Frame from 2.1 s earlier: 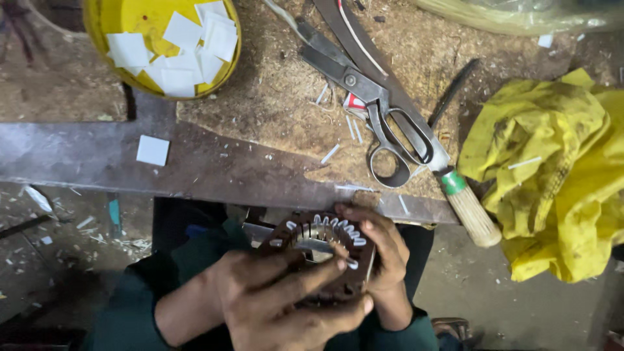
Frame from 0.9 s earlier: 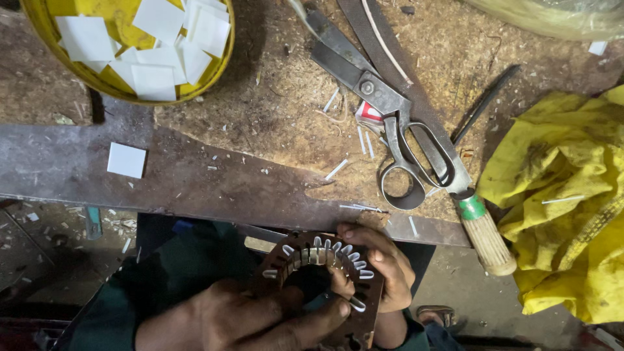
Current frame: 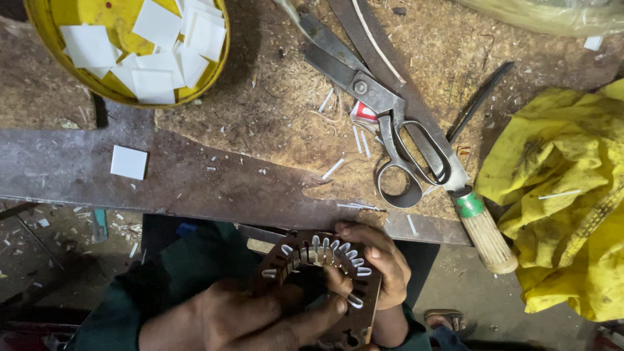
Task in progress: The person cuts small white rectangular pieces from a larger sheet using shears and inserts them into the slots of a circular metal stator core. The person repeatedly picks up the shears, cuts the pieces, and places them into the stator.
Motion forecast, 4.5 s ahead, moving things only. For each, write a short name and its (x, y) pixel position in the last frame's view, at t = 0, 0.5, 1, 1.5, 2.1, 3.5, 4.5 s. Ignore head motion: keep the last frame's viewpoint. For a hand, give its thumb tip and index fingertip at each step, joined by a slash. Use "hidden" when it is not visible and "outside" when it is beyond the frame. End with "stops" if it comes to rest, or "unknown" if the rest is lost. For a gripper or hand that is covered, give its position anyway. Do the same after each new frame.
brown slotted metal stator core: (316, 284) (317, 285) (308, 278) (330, 255) (279, 206) (288, 222) (288, 222)
large metal shears: (378, 104) (378, 104) (378, 104) (378, 104) (386, 100) (303, 248) (294, 265)
small white insulation piece: hidden hidden hidden hidden hidden (259, 238) (284, 245)
left hand: (281, 328)/(330, 309) (287, 327)/(331, 314) (320, 307)/(366, 343) (327, 311)/(375, 302) (272, 183)/(294, 139) (264, 258)/(261, 215) (290, 260)/(283, 224)
right hand: (324, 270)/(370, 243) (324, 268)/(369, 247) (322, 273)/(356, 241) (329, 259)/(374, 195) (389, 237)/(418, 215) (272, 302)/(294, 250) (274, 298)/(280, 263)

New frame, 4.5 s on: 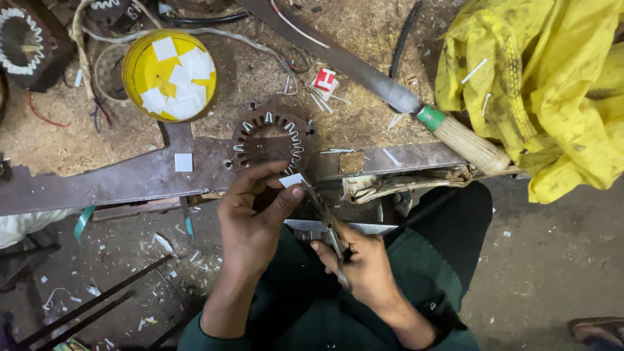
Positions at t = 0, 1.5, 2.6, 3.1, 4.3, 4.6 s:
brown slotted metal stator core: (268, 146) (268, 146) (268, 146) (268, 146) (281, 139) (251, 145)
large metal shears: (329, 224) (326, 218) (332, 60) stops
small white insulation piece: (292, 181) (293, 190) (315, 197) (318, 220) (325, 174) (304, 165)
left hand: (299, 193)/(286, 166) (292, 193)/(290, 180) (302, 207)/(305, 192) (306, 221)/(309, 211) (272, 117)/(254, 69) (243, 136)/(213, 95)
right hand: (314, 248)/(313, 221) (315, 246)/(322, 210) (332, 207)/(328, 191) (325, 232)/(321, 211) (320, 182)/(324, 166) (301, 172)/(305, 156)

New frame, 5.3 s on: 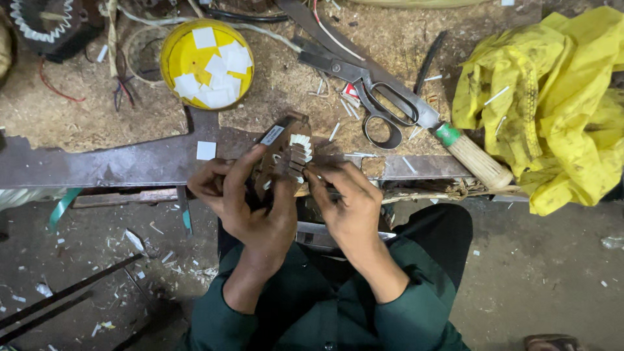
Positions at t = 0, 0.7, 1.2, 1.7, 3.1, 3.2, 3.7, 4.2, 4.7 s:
brown slotted metal stator core: (280, 159) (288, 162) (285, 161) (284, 159) (285, 154) (286, 153) (286, 149) (297, 133) (310, 121)
left hand: (271, 174)/(257, 151) (280, 179)/(271, 160) (278, 179)/(268, 157) (278, 177)/(266, 154) (259, 166)/(282, 135) (255, 164)/(277, 135) (265, 151)/(280, 121) (295, 96)/(293, 73) (280, 126)/(276, 98)
right hand: (311, 178)/(317, 169) (331, 193)/(321, 178) (327, 185)/(327, 171) (312, 179)/(314, 167) (318, 183)/(337, 122) (322, 183)/(343, 124) (316, 179)/(335, 109) (328, 166)/(323, 147) (321, 170)/(333, 149)

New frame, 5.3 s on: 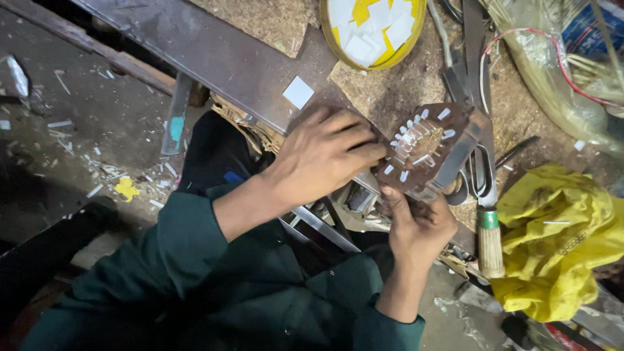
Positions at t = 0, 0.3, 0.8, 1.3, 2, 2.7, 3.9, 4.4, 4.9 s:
brown slotted metal stator core: (429, 151) (427, 153) (426, 149) (436, 148) (406, 153) stops
large metal shears: (468, 112) (468, 112) (468, 112) (468, 112) (473, 122) (413, 236) (335, 237) (340, 237) (341, 236)
small white insulation piece: hidden hidden hidden hidden hidden hidden (392, 212) (377, 207) (370, 215)
left hand: (364, 168)/(382, 148) (358, 165)/(378, 147) (393, 160)/(404, 128) (418, 138)/(424, 117) (391, 38)/(396, 21) (404, 10)/outside (392, 224)/(392, 192) (376, 222)/(379, 195) (376, 212)/(369, 198)
right hand: (389, 188)/(404, 180) (388, 187)/(402, 180) (386, 188)/(403, 178) (433, 201)/(455, 181) (472, 203)/(496, 168) (396, 245)/(422, 223) (328, 262)/(344, 237) (333, 266)/(360, 237) (336, 265)/(361, 240)

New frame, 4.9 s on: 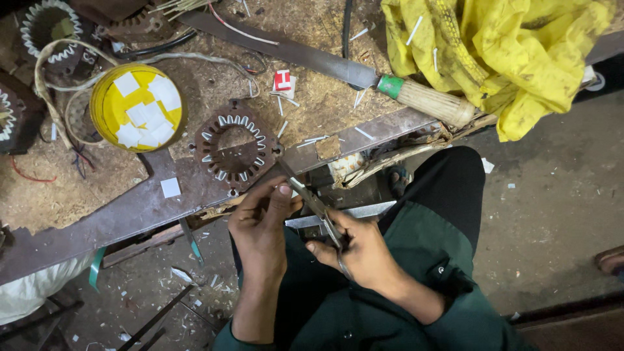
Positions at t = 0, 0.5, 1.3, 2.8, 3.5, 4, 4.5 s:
brown slotted metal stator core: (235, 148) (235, 148) (235, 148) (235, 148) (240, 147) (256, 155) (269, 159)
large metal shears: (323, 214) (323, 204) (287, 68) stops
small white insulation piece: (292, 191) (292, 191) (300, 194) (308, 211) (270, 161) (291, 163) (292, 174)
left hand: (283, 189)/(284, 181) (282, 193)/(282, 184) (292, 204)/(288, 189) (296, 221)/(300, 207) (227, 157)/(191, 135) (260, 170)/(250, 156) (278, 175)/(271, 175)
right hand: (311, 245)/(313, 210) (314, 238)/(320, 198) (305, 202)/(303, 189) (314, 225)/(307, 198) (273, 165)/(270, 154) (300, 170)/(299, 159) (313, 181)/(304, 170)

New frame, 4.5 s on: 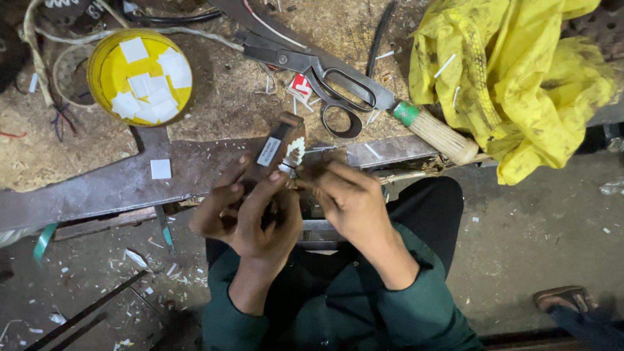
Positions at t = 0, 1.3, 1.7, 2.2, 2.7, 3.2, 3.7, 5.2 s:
brown slotted metal stator core: (276, 161) (266, 155) (270, 159) (273, 182) (278, 183) (273, 181) (269, 157) (251, 160)
large metal shears: (300, 64) (300, 64) (300, 64) (300, 64) (300, 64) (300, 64) (300, 64) (363, 202)
left hand: (281, 178)/(278, 179) (250, 181)/(245, 159) (246, 179)/(250, 167) (241, 213)/(225, 162) (248, 237)/(257, 184) (244, 234)/(249, 183) (196, 177)/(214, 153) (232, 141)/(222, 121)
right hand: (314, 189)/(308, 177) (304, 179)/(304, 167) (307, 177)/(309, 161) (312, 192)/(304, 137) (310, 182)/(309, 134) (306, 178)/(305, 131) (308, 172)/(322, 117) (337, 224)/(341, 204)

